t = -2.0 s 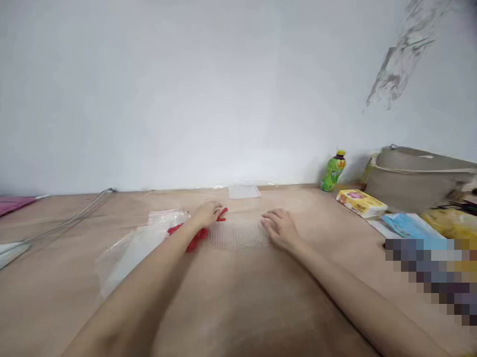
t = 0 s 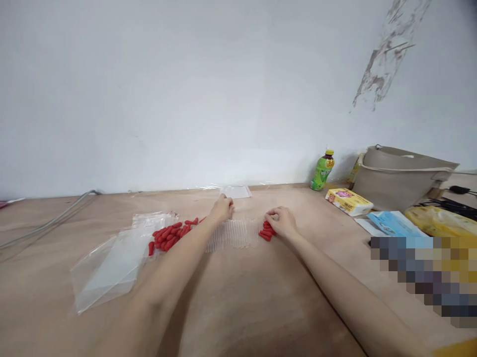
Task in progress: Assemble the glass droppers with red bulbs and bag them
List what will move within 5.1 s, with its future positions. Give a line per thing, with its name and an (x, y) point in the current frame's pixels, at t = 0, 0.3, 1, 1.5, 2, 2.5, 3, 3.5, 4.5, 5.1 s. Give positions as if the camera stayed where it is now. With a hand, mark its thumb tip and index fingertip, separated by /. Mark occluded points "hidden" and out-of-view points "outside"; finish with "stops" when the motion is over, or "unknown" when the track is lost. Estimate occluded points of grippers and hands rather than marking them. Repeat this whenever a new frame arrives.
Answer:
red rubber bulb: (231, 205) (220, 212) (205, 253) (209, 246) (214, 248) (215, 250) (215, 249) (213, 252) (215, 258) (215, 258)
clear glass dropper tube: hidden hidden (256, 220) (240, 240) (224, 247) (225, 250) (225, 249) (225, 253) (225, 257) (226, 257)
left hand: (235, 206)/(234, 204) (222, 216)/(225, 212) (199, 258)/(209, 250) (211, 250)/(212, 247) (216, 252)/(219, 248) (216, 254)/(220, 251) (215, 254)/(219, 251) (217, 256)/(219, 251) (217, 261)/(222, 261) (219, 263)/(223, 260)
right hand: (268, 215)/(268, 217) (255, 219)/(262, 221) (254, 205)/(258, 212) (242, 242)/(238, 241) (236, 252)/(227, 247) (234, 254)/(225, 250) (233, 255)/(226, 251) (233, 258)/(226, 256) (232, 256)/(226, 256) (231, 255)/(229, 258)

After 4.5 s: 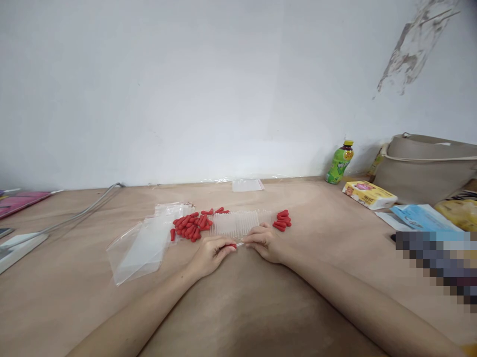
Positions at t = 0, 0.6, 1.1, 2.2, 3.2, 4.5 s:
red rubber bulb: (231, 245) (231, 245) (233, 246) (269, 207) stops
clear glass dropper tube: (241, 244) (242, 244) (242, 244) (272, 218) stops
red rubber bulb: hidden hidden hidden hidden (286, 207) (253, 237)
left hand: (234, 247)/(238, 247) (235, 249)/(239, 246) (233, 249)/(239, 244) (227, 240)/(230, 235) (244, 216)/(235, 217) (229, 245)/(237, 242)
right hand: (248, 243)/(241, 243) (246, 243)/(244, 246) (244, 245)/(242, 251) (285, 205)/(284, 208) (283, 211)/(283, 212) (255, 241)/(252, 239)

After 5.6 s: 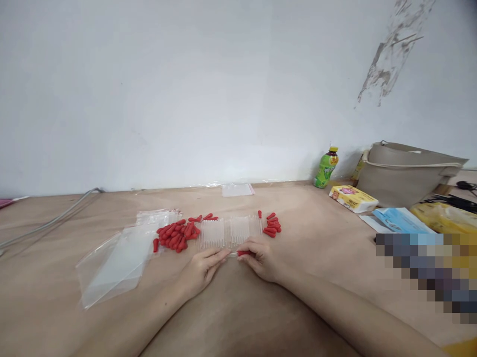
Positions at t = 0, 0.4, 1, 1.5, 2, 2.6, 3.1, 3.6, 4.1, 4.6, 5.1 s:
red rubber bulb: (243, 253) (242, 255) (245, 251) (244, 255) (245, 238) (255, 205) (256, 214) stops
clear glass dropper tube: (232, 254) (232, 257) (231, 253) (231, 257) (232, 249) (256, 220) (257, 228) stops
red rubber bulb: hidden hidden hidden hidden hidden hidden hidden (272, 213) (275, 208) (253, 225) (243, 247)
clear glass dropper tube: hidden hidden hidden hidden hidden hidden hidden hidden hidden (225, 228) (229, 249)
left hand: (221, 260)/(234, 250) (220, 261)/(234, 253) (220, 259)/(227, 249) (222, 261)/(228, 259) (224, 263)/(229, 252) (223, 260)/(230, 256) (221, 248)/(223, 248) (250, 223)/(244, 219) (246, 217)/(243, 217) (221, 234)/(224, 233) (221, 254)/(228, 251)
right hand: (242, 256)/(237, 257) (242, 260)/(238, 260) (241, 256)/(242, 253) (241, 259)/(237, 258) (241, 243)/(240, 229) (253, 211)/(253, 210) (269, 212)/(267, 213) (268, 214)/(266, 217) (270, 210)/(267, 212) (251, 227)/(247, 225) (242, 251)/(236, 249)

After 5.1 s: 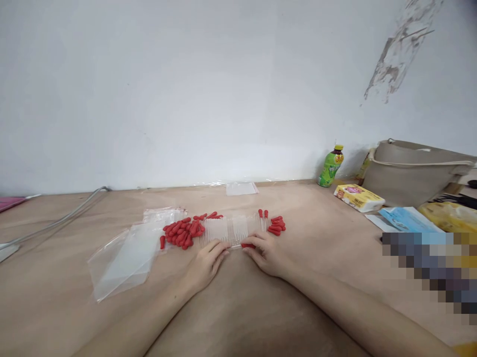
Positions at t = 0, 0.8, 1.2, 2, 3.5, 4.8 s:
red rubber bulb: (247, 245) (246, 253) (245, 247) (248, 251) (254, 214) (254, 214)
clear glass dropper tube: (234, 247) (236, 253) (236, 248) (237, 253) (259, 226) (259, 226)
left hand: (226, 252)/(233, 249) (227, 258)/(239, 251) (230, 254)/(237, 246) (229, 257)/(235, 256) (228, 247)/(225, 248) (233, 217)/(233, 218)
right hand: (247, 249)/(241, 247) (247, 258)/(242, 257) (245, 251)/(240, 249) (246, 255)/(244, 255) (278, 212)/(277, 214) (276, 206)/(281, 208)

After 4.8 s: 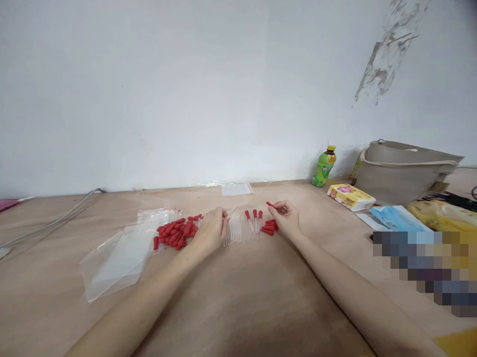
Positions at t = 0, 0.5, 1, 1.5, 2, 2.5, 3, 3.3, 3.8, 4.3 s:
red rubber bulb: (270, 204) (241, 238) (242, 241) (241, 245) (242, 249) (245, 244) (242, 248) (240, 251) (254, 212) (250, 206)
clear glass dropper tube: (230, 213) (228, 241) (230, 243) (231, 246) (231, 251) (231, 248) (232, 252) (231, 253) (240, 230) (249, 223)
left hand: (226, 217)/(227, 218) (219, 246)/(225, 243) (220, 248)/(228, 244) (215, 251)/(230, 244) (216, 255)/(231, 248) (220, 254)/(228, 249) (222, 257)/(229, 253) (224, 258)/(231, 255) (222, 249)/(226, 238) (226, 251)/(229, 252)
right hand: (270, 206)/(275, 208) (243, 243)/(236, 239) (243, 247)/(238, 244) (242, 247)/(237, 248) (242, 253)/(238, 251) (242, 248)/(239, 248) (241, 253)/(239, 253) (239, 256)/(233, 254) (248, 213)/(252, 210) (243, 208)/(249, 206)

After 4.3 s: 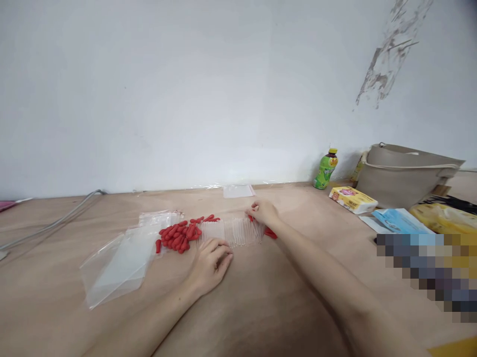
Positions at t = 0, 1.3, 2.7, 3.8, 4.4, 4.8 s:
red rubber bulb: hidden (275, 215) (244, 246) (249, 247) (246, 255) (254, 234)
clear glass dropper tube: hidden hidden (233, 246) (235, 249) (235, 257) (239, 242)
left hand: (229, 255)/(232, 256) (235, 224)/(228, 226) (219, 255)/(233, 246) (224, 255)/(231, 246) (228, 261)/(235, 256) (229, 260)/(233, 243)
right hand: (246, 211)/(251, 208) (272, 214)/(270, 214) (243, 252)/(240, 250) (246, 251)/(243, 251) (245, 259)/(240, 259) (248, 239)/(247, 230)

